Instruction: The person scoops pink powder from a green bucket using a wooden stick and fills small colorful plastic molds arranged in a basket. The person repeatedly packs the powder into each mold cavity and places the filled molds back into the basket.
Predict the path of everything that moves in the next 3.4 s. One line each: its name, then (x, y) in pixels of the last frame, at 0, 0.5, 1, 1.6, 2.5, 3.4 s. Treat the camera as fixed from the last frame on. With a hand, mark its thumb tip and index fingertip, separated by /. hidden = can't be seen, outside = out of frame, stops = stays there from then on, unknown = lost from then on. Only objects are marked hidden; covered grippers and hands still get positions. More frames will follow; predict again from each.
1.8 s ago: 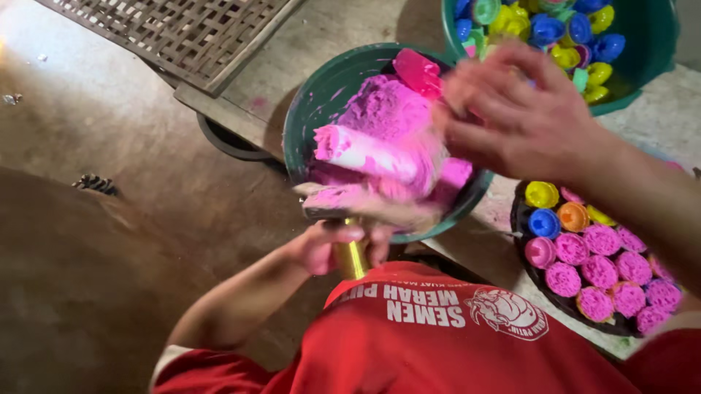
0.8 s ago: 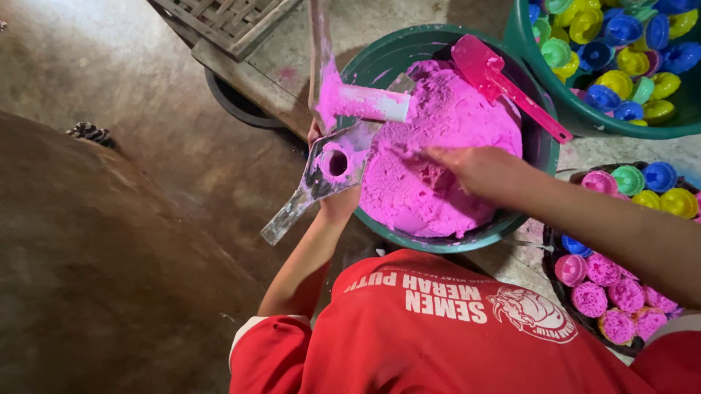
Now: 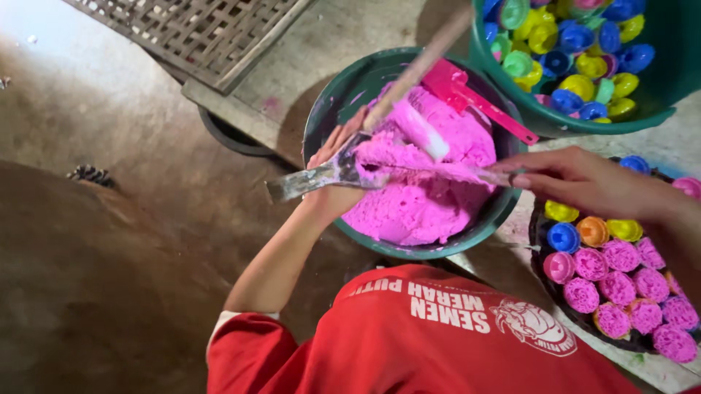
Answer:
wooden press handle with brass barrel: (361, 162) (346, 149) (322, 132) (327, 127) (349, 142) (339, 148)
wooden press handle with white plunger: (392, 104) (360, 98) (328, 77) (327, 58) (374, 74) (357, 92)
wooden-handled spatula knife: (476, 175) (448, 157) (448, 142) (413, 138) (444, 147) (415, 161)
left hand: (370, 163)/(368, 126) (361, 155)/(359, 126) (352, 125)/(326, 84) (351, 123)/(326, 91) (329, 106)/(330, 74) (344, 140)/(326, 96)
right hand: (518, 186)/(491, 171) (521, 187)/(474, 155) (517, 177)/(464, 134) (457, 176)/(438, 138) (467, 153)/(452, 139) (465, 184)/(451, 167)

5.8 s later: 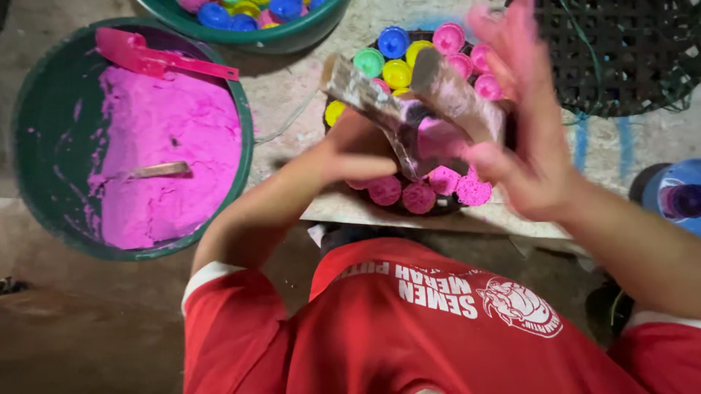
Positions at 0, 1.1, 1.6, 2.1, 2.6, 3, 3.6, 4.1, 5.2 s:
wooden press handle with brass barrel: (407, 129) (394, 126) (396, 122) (400, 117) (417, 94) (452, 105) (483, 107) (479, 109) (378, 172)
wooden press handle with white plunger: (460, 107) (421, 121) (427, 113) (432, 103) (456, 91) (503, 113) (530, 122) (526, 122) (409, 146)
left hand: (419, 156)/(431, 116) (323, 65)/(341, 68) (331, 57)/(347, 60) (332, 43)/(359, 44) (376, 146)/(374, 119) (376, 166)/(368, 148) (370, 159)/(366, 157) (373, 158)/(377, 153) (342, 131)/(339, 123)
right hand: (475, 156)/(477, 71) (453, 140)/(445, 149) (457, 135)/(461, 157) (463, 124)/(458, 145) (483, 119)/(450, 117) (517, 150)/(469, 140) (545, 156)/(487, 146) (540, 157)/(482, 149) (447, 152)/(431, 187)

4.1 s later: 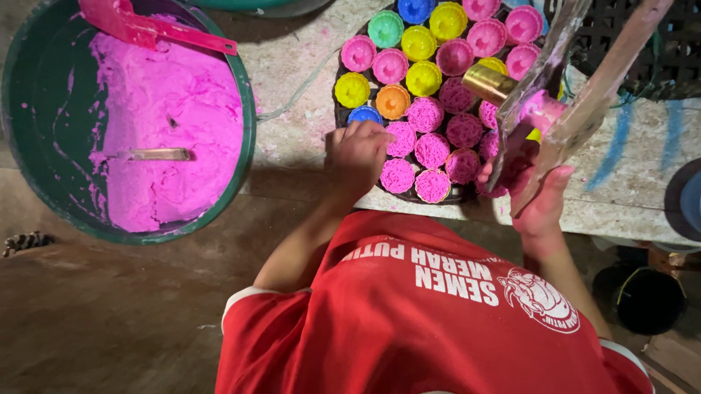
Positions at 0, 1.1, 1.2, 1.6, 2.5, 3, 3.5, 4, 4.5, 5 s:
wooden press handle with brass barrel: (513, 104) (389, 162) (399, 163) (430, 103) (384, 145) (377, 141) (378, 140) (371, 134) (374, 124) (407, 96)
wooden press handle with white plunger: (565, 126) (426, 136) (437, 132) (493, 88) (419, 118) (400, 124) (402, 125) (396, 116) (400, 108) (437, 86)
left hand: (385, 146)/(390, 140) (354, 111)/(351, 102) (363, 114)/(363, 106) (375, 155)/(374, 150) (284, 86)/(312, 89) (289, 88)/(307, 94) (293, 81)/(311, 89) (291, 71)/(305, 81) (289, 60)/(312, 68) (366, 147)/(361, 109)
right hand: (575, 170)/(508, 148) (468, 151)/(445, 184) (479, 148)/(452, 179) (528, 120)/(467, 120) (458, 121)/(457, 164) (430, 136)/(440, 144) (430, 133)/(448, 154) (425, 127)/(437, 144) (432, 116)/(442, 134) (465, 105)/(460, 125)

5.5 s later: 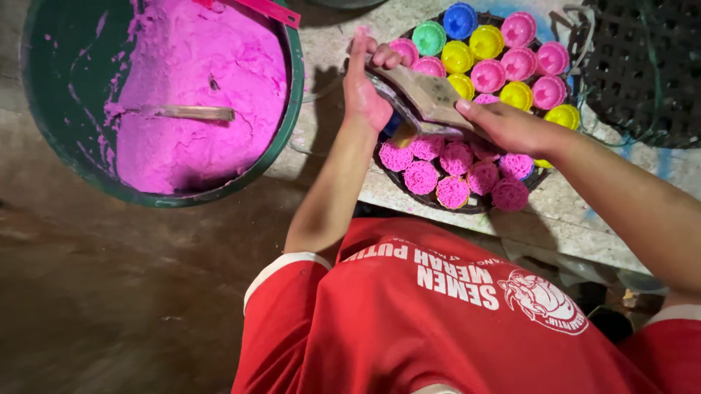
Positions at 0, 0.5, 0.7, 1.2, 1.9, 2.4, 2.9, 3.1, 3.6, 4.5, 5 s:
wooden press handle with brass barrel: (414, 118) (398, 110) (390, 110) (401, 98) (444, 85) (530, 127) (556, 151) (554, 153) (425, 223) outside outside
wooden press handle with white plunger: (435, 98) (417, 94) (406, 92) (419, 83) (475, 81) (565, 132) (591, 158) (589, 159) (467, 218) (38, 324) outside
wooden-handled spatula knife: (184, 112) (184, 112) (184, 112) (184, 112) (184, 112) (184, 112) (184, 112) (184, 112) (184, 112) (184, 112) (115, 158)
left hand: (358, 34)/(372, 46) (346, 39)/(354, 60) (336, 32)/(345, 53) (355, 25)/(364, 38) (365, 132)/(376, 111) (405, 150)/(403, 141) (386, 138)/(387, 138) (375, 142)/(383, 142) (423, 253)/(433, 219) outside outside
right hand: (464, 106)/(468, 141) (444, 104)/(461, 123) (432, 104)/(444, 122) (447, 95)/(456, 112) (500, 108)/(482, 133) (579, 178)/(528, 168) (601, 204)/(544, 189) (602, 208)/(545, 190) (494, 256)/(499, 226) (67, 285)/(51, 264) (118, 183)/(99, 148)

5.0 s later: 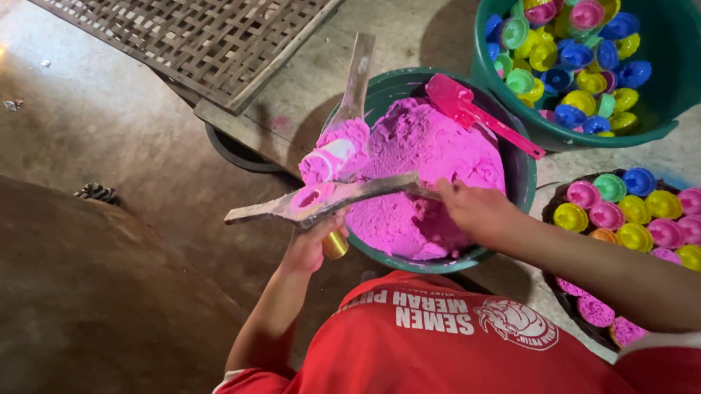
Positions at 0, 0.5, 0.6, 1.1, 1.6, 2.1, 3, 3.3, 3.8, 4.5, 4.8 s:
wooden press handle with brass barrel: (315, 204) (301, 211) (313, 208) (304, 186) (273, 186) (321, 188) (310, 166) (316, 166) (348, 171) (332, 164) (344, 156)
wooden press handle with white plunger: (344, 142) (348, 158) (363, 161) (331, 115) (282, 110) (321, 120) (315, 99) (322, 99) (372, 113) (348, 116) (367, 96)
wooden-handled spatula knife: (429, 194) (483, 152) (463, 150) (450, 167) (485, 188) (425, 180) (460, 209) (424, 205) (492, 223) (456, 173) (371, 140)
left hand: (337, 218)/(342, 203) (325, 228)/(324, 213) (331, 234)/(332, 218) (333, 202)/(335, 189) (306, 194)/(304, 180) (352, 184)/(348, 170) (342, 166)/(338, 154) (344, 166)/(331, 147) (378, 166)/(338, 121) (355, 167)/(349, 147) (369, 162)/(355, 146)
right hand: (445, 211)/(443, 185) (520, 183)/(502, 166) (516, 177)/(497, 152) (486, 187)/(464, 161) (521, 206)/(493, 178) (463, 204)/(433, 176) (516, 233)/(480, 205) (456, 230)/(430, 201) (528, 244)/(509, 224) (502, 197)/(473, 170) (434, 205)/(402, 159)

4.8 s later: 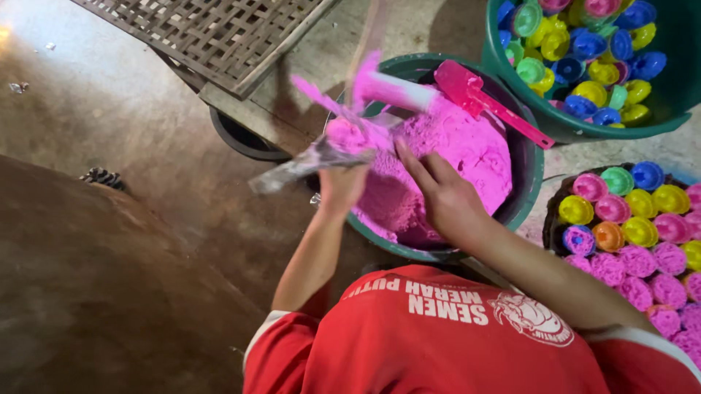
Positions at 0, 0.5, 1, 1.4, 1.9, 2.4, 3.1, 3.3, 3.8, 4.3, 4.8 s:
wooden press handle with brass barrel: (344, 144) (339, 133) (348, 132) (383, 153) (380, 158) (365, 161) (333, 137) (350, 138) (314, 114) (466, 205) (664, 254)
wooden press handle with white plunger: (366, 83) (351, 74) (356, 67) (424, 109) (421, 103) (397, 104) (339, 64) (352, 60) (325, 45) (565, 155) outside
wooden-handled spatula knife: (372, 129) (396, 164) (407, 170) (426, 157) (418, 164) (407, 171) (422, 167) (404, 156) (401, 163) (469, 175) (599, 199)
left hand: (368, 151)/(355, 135) (351, 133)/(345, 111) (364, 131)/(350, 102) (384, 159)/(389, 120) (388, 168)/(383, 129) (379, 170)/(367, 132) (355, 139)/(340, 115) (363, 139)/(347, 112) (338, 116)/(293, 76) (457, 227)/(482, 215) (695, 293)/outside
right hand: (434, 193)/(402, 147) (434, 207)/(414, 168) (443, 207)/(427, 171) (448, 177)/(430, 153) (444, 180)/(430, 156) (442, 182)/(431, 158) (446, 187)/(436, 164) (426, 179)/(418, 150) (434, 185)/(423, 160) (608, 160)/(552, 88) outside

